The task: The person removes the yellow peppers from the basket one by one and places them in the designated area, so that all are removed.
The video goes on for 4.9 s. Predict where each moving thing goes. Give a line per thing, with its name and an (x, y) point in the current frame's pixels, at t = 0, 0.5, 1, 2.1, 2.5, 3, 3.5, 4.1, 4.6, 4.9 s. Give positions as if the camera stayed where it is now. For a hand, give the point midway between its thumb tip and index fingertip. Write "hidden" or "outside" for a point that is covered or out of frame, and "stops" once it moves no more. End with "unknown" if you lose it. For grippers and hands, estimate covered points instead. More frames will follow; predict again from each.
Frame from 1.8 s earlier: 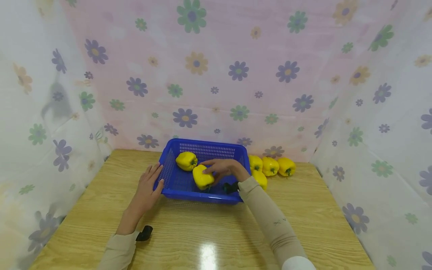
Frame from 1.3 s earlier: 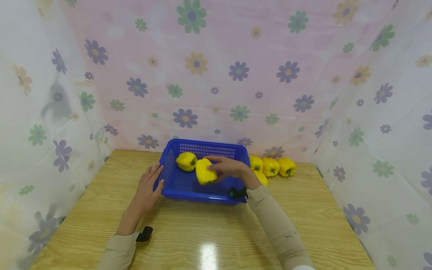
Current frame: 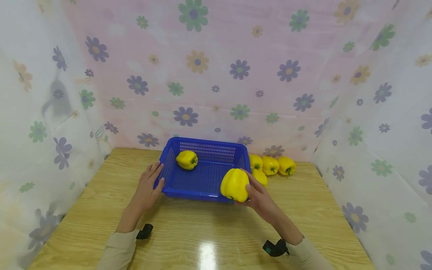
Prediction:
yellow bell pepper: (236, 185) (251, 197) (272, 199) (281, 193) (278, 187) (275, 186) stops
right hand: (248, 178) (264, 190) (282, 190) (290, 184) (286, 180) (282, 178) (282, 177) (284, 176) (287, 177) (280, 176)

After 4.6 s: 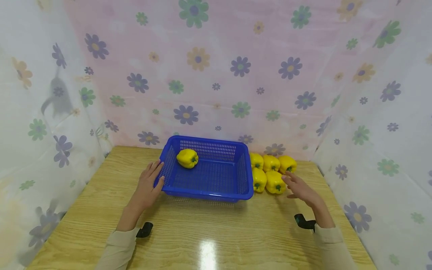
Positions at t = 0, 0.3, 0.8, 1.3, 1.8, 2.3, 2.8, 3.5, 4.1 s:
right hand: (288, 175) (281, 175) (265, 171) (247, 158) (226, 150) (208, 152) (197, 154) (195, 157) (189, 155)

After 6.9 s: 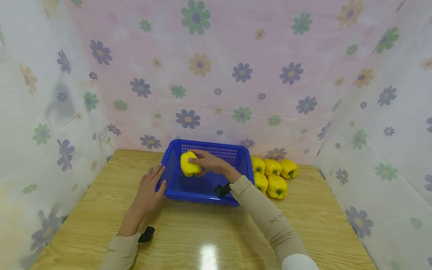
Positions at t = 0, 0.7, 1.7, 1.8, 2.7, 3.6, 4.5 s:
yellow bell pepper: (190, 164) (190, 163) (205, 174) (207, 177) (230, 193) (268, 199) (290, 206)
right hand: (192, 157) (192, 156) (212, 165) (214, 168) (238, 184) (277, 190) (296, 197)

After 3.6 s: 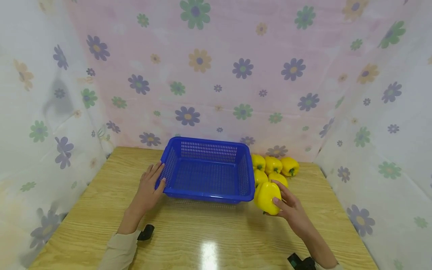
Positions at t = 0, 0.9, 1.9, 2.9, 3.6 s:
yellow bell pepper: (268, 198) (291, 204) (299, 193) (297, 185) (296, 185)
right hand: (278, 189) (297, 195) (305, 185) (304, 178) (306, 179)

